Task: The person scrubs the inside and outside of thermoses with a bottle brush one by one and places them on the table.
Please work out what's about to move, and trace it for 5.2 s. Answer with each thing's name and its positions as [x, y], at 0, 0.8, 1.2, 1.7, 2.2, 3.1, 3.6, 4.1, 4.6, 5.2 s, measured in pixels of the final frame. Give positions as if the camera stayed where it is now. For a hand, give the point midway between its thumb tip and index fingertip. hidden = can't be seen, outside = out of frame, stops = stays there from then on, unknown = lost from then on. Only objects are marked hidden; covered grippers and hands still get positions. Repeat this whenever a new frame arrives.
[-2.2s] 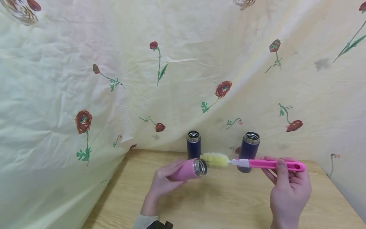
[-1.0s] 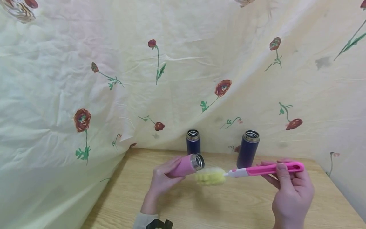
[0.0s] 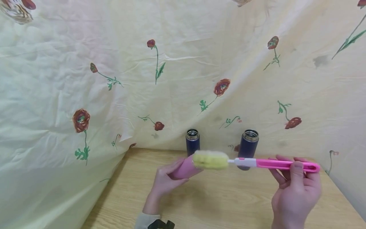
pink thermos: [187, 169] [198, 172] [199, 173] [199, 173] [199, 172] [200, 174] [201, 175] [198, 174] [197, 172] [195, 170]
bottle brush with pink handle and yellow sponge: [255, 163] [261, 156] [254, 156] [244, 155] [244, 156] [247, 155] [247, 156] [243, 159] [240, 162] [236, 167]
left hand: [192, 170] [201, 161] [203, 162] [202, 163] [202, 162] [203, 163] [204, 163] [201, 162] [199, 160] [196, 158]
right hand: [303, 160] [303, 160] [292, 159] [281, 159] [281, 158] [283, 159] [282, 159] [277, 158] [275, 159] [269, 159]

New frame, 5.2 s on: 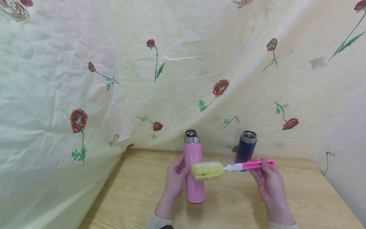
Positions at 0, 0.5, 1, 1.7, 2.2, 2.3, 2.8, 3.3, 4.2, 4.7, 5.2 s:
pink thermos: [194, 171] [192, 169] [192, 168] [196, 172] [199, 176] [199, 176] [201, 179] [199, 175] [199, 174] [197, 171] [194, 169]
bottle brush with pink handle and yellow sponge: [235, 167] [231, 177] [229, 183] [238, 170] [245, 161] [246, 159] [245, 157] [244, 158] [245, 159] [241, 162] [234, 171]
left hand: [195, 158] [193, 158] [192, 157] [197, 160] [201, 163] [202, 164] [203, 166] [204, 164] [203, 162] [198, 159] [196, 158]
right hand: [268, 160] [261, 163] [256, 164] unknown

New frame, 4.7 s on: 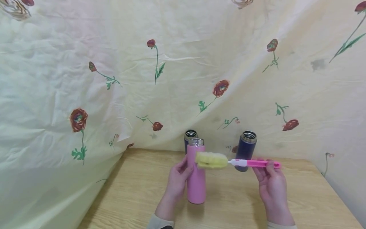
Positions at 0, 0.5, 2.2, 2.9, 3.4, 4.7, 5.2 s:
pink thermos: [196, 172] [193, 170] [198, 177] [202, 178] [201, 177] [196, 172] [194, 171]
bottle brush with pink handle and yellow sponge: [240, 163] [233, 172] hidden [246, 160] [248, 159] [241, 167] [235, 182]
left hand: [198, 159] [195, 158] [205, 166] [207, 167] [206, 166] [198, 159] [197, 159]
right hand: [274, 161] [265, 162] unknown

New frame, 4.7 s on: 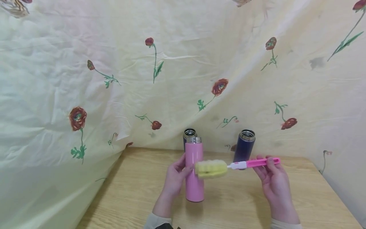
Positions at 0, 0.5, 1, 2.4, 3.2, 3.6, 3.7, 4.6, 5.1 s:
pink thermos: [194, 170] [193, 169] [196, 172] [201, 175] [200, 176] [200, 176] [200, 175] [194, 170] [194, 171]
bottle brush with pink handle and yellow sponge: [240, 165] [234, 180] [242, 165] [247, 160] [248, 158] [248, 157] [246, 157] [239, 167] [235, 182]
left hand: [197, 158] [196, 157] [199, 160] [204, 164] [204, 165] [204, 164] [204, 164] [198, 158] [195, 158]
right hand: [273, 158] [262, 161] [277, 158] [285, 159] [288, 160] [286, 159] [284, 159] [272, 159] [261, 162]

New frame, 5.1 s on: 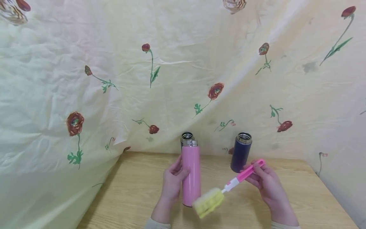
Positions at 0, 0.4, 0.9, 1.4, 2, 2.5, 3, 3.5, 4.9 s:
pink thermos: [191, 174] [191, 173] [194, 177] [194, 177] [199, 179] [200, 180] [196, 176] [193, 173] [202, 182]
bottle brush with pink handle and yellow sponge: [232, 184] [230, 181] [236, 165] [236, 164] [240, 161] [242, 160] [237, 172] [231, 185] hidden
left hand: [193, 161] [192, 161] [196, 163] [199, 166] [200, 167] [202, 168] [197, 165] [194, 163] [204, 170]
right hand: [258, 165] [258, 164] [268, 161] [269, 162] [276, 162] [277, 160] unknown

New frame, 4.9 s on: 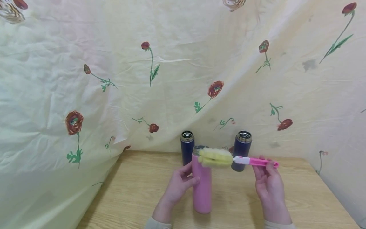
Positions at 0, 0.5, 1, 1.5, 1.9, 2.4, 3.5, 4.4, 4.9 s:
pink thermos: [202, 180] [199, 180] [194, 177] [187, 162] [188, 159] [187, 161] [158, 164] [148, 152] [148, 152]
bottle brush with pink handle and yellow sponge: hidden [239, 162] [233, 172] [226, 184] [224, 186] [224, 189] [243, 188] [245, 187] [251, 183]
left hand: [204, 168] [203, 168] [197, 163] [188, 149] [187, 147] [187, 149] [160, 155] [148, 149] [148, 149]

